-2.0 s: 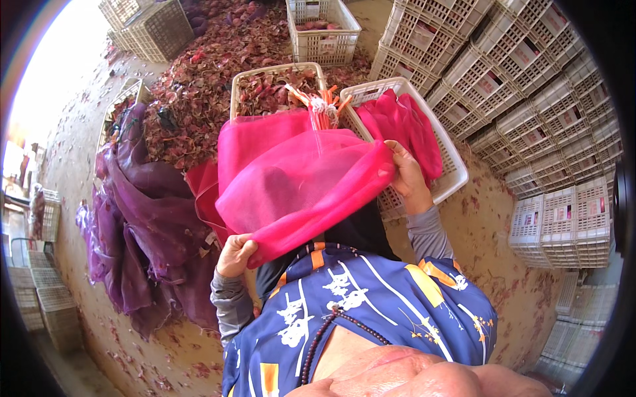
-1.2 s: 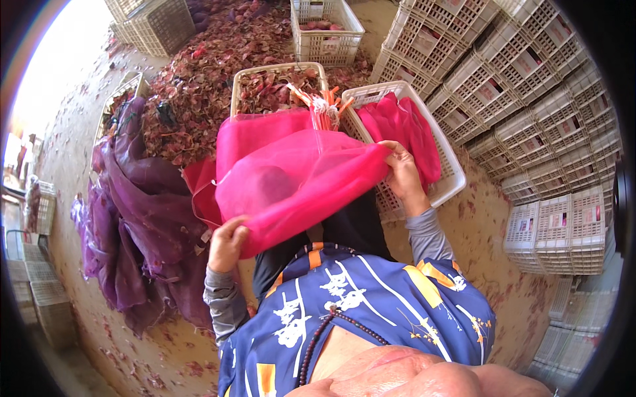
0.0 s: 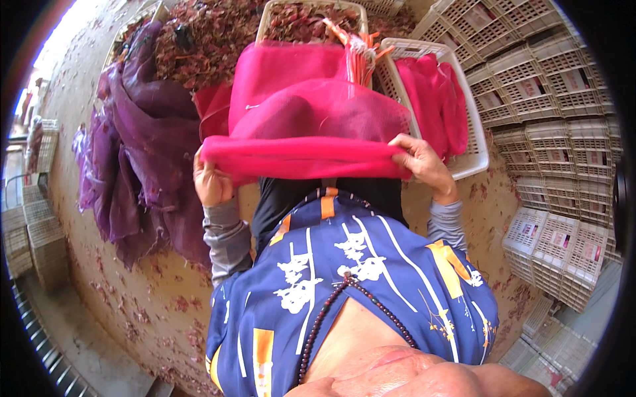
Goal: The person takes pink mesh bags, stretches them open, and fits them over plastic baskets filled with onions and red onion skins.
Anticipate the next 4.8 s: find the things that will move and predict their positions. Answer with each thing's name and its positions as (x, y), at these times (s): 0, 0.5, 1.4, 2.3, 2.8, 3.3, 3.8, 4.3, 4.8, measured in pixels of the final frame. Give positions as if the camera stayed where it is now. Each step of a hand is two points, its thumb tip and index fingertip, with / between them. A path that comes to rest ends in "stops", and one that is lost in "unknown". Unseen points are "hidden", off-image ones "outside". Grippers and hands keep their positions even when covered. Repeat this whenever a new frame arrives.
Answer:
pink mesh bag: (308, 144) (313, 134) (322, 131) (321, 131) (336, 141) (346, 133) (456, 95) (466, 103) (466, 103)
pink mesh bag: (288, 67) (288, 67) (288, 67) (288, 67) (288, 67) (288, 67) (288, 67) (288, 67) (299, 77)
left hand: (206, 155)/(207, 144) (209, 154)/(210, 135) (177, 162)/(202, 145) (195, 160)/(216, 139) (226, 142)/(239, 142) (212, 79)/(220, 79) (330, 77)/(330, 73) (343, 92)/(334, 92) (338, 83)/(340, 81)
right hand: (392, 156)/(390, 151) (406, 154)/(399, 136) (411, 143)/(402, 123) (416, 136)/(413, 114) (412, 137)/(410, 130) (391, 194)/(374, 169) (446, 139)/(461, 131) (382, 132)/(389, 111) (377, 113)/(383, 89)

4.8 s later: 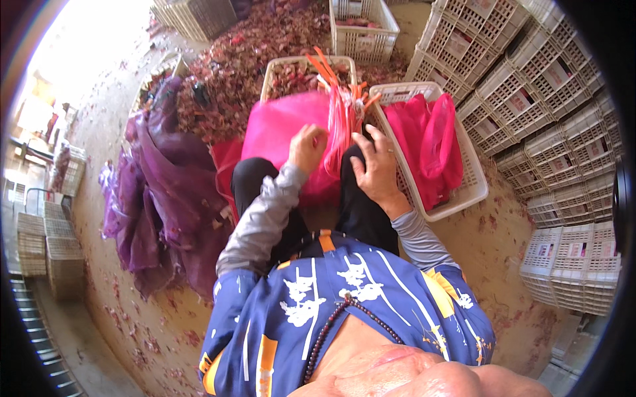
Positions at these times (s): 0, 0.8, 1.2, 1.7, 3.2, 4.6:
pink mesh bag: (288, 134) (340, 107) (325, 111) (298, 158) (304, 173) (298, 158)
left hand: (323, 136)/(324, 134) (254, 110)/(254, 108) (223, 106)/(229, 88) (217, 169)/(222, 158) (223, 205)/(240, 203) (216, 186)/(216, 176)
right hand: (355, 158)/(356, 136) (450, 94)/(446, 91) (436, 137)/(431, 134) (373, 209)/(369, 205) (407, 159)/(401, 157) (379, 180)/(379, 164)

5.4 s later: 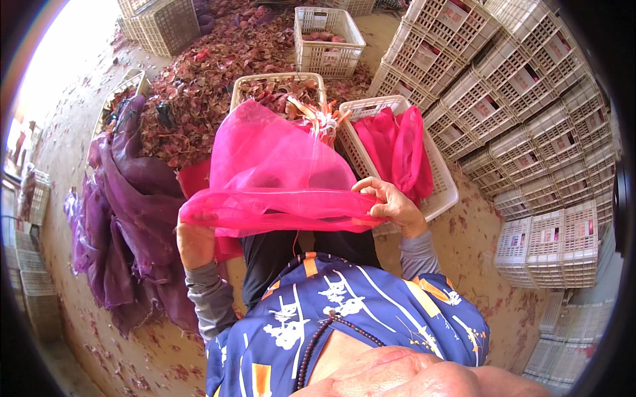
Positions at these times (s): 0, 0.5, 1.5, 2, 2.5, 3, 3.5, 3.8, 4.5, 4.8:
pink mesh bag: (278, 189) (296, 185) (279, 185) (279, 182) (303, 190) (284, 190) (277, 187) (280, 186) (274, 187) (292, 196)
left hand: (184, 220)/(190, 208) (236, 229)/(239, 222) (196, 205)/(197, 196) (188, 208)/(189, 196) (250, 247)/(254, 244) (207, 231)/(220, 228) (181, 215)/(181, 203) (203, 225)/(207, 219) (186, 226)/(183, 218) (223, 261)/(225, 257)
right hand: (368, 209)/(357, 193) (388, 162)/(384, 155) (371, 169)/(369, 163) (373, 191)/(365, 174) (405, 146)/(400, 137) (375, 166)/(372, 159) (353, 204)/(348, 199) (369, 166)/(363, 157) (360, 182)/(358, 171) (380, 149)/(367, 143)

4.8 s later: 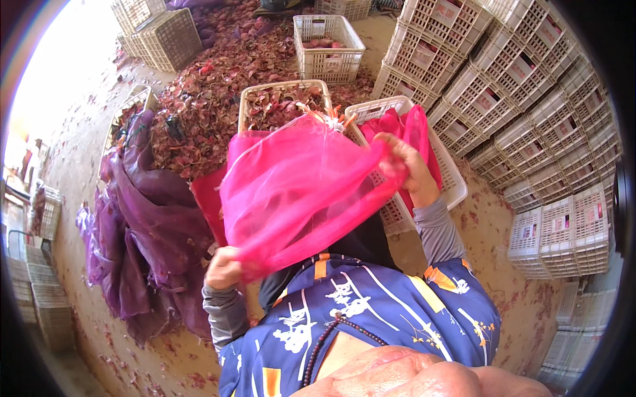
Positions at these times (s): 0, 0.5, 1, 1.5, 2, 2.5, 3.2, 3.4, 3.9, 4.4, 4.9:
pink mesh bag: (303, 198) (293, 188) (313, 197) (295, 191) (306, 206) (310, 190) (300, 201) (313, 202) (291, 210) (289, 203) (296, 202)
left hand: (239, 264)/(241, 260) (209, 222)/(204, 219) (247, 256)/(253, 257) (203, 221)/(200, 211) (202, 244)/(221, 230) (251, 237)/(254, 239) (230, 216)/(232, 207) (269, 236)/(278, 243) (216, 216)/(218, 212) (211, 227)/(223, 218) (217, 217)/(215, 209)
right hand: (384, 148)/(371, 144) (366, 183)/(367, 174) (395, 151)/(386, 144) (368, 216)/(355, 193) (380, 187)/(370, 185) (394, 160)/(393, 152) (383, 186)/(377, 178) (396, 149)/(389, 145) (370, 203)/(365, 200) (372, 183)/(368, 174) (374, 202)/(368, 200)

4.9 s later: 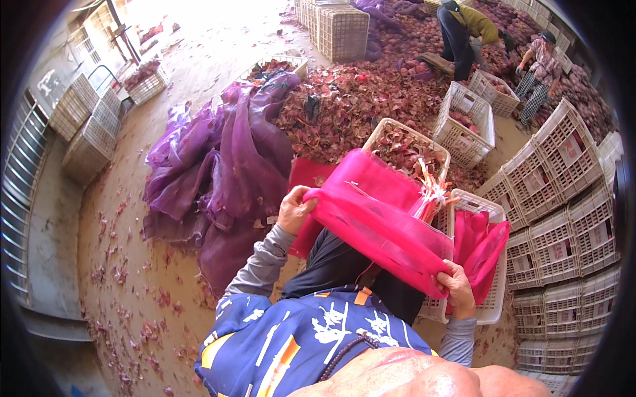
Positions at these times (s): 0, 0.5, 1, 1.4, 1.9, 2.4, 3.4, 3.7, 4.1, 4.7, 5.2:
pink mesh bag: (383, 233) (389, 239) (387, 228) (381, 235) (380, 237) (394, 243) (393, 244) (393, 235) (384, 235) (387, 250) (389, 243)
left hand: (313, 198)/(315, 191) (316, 215)/(332, 224) (319, 202)/(323, 192) (291, 186)/(313, 202) (310, 193)/(319, 193) (333, 236)/(337, 243) (312, 206)/(320, 203) (322, 216)/(327, 212) (293, 191)/(313, 187) (287, 217)/(309, 221) (312, 211)/(317, 210)
right hand: (437, 274)/(433, 271) (471, 256)/(467, 247) (451, 263)/(452, 258) (457, 265)/(451, 253) (440, 269)/(431, 272) (482, 250)/(475, 241) (449, 273)/(441, 261) (456, 259)/(458, 249) (446, 270)/(445, 254) (456, 264)/(446, 256) (452, 263)/(455, 256)

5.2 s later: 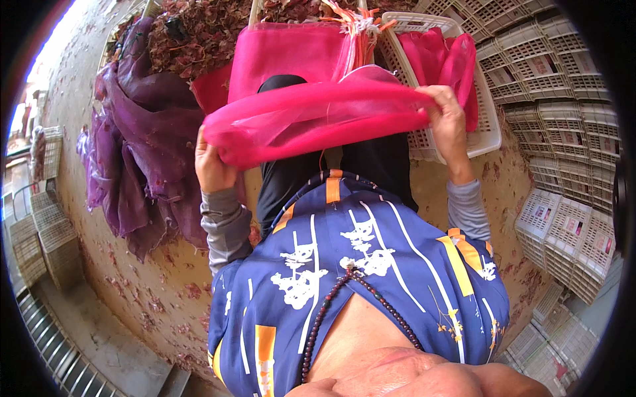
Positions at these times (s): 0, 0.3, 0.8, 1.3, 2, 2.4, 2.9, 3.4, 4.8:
pink mesh bag: (318, 119) (361, 139) (327, 77) (424, 52) (430, 74) stops
pink mesh bag: (288, 55) (288, 55) (288, 55) (288, 55) (270, 66) (302, 65) (322, 53) outside (278, 65)
left hand: (218, 133)/(223, 127) (268, 168)/(279, 168) (221, 31)/(246, 22) (294, 65)/(300, 61) (316, 55)/(304, 51) (311, 49)/(306, 48) (301, 40)/(291, 36) outside (275, 56)/(279, 54)
right hand: (423, 101)/(423, 90) (448, 83)/(436, 76) (412, 144)/(413, 124) (411, 63)/(408, 49) (306, 43)/(308, 37) outside outside outside (298, 45)/(302, 44)

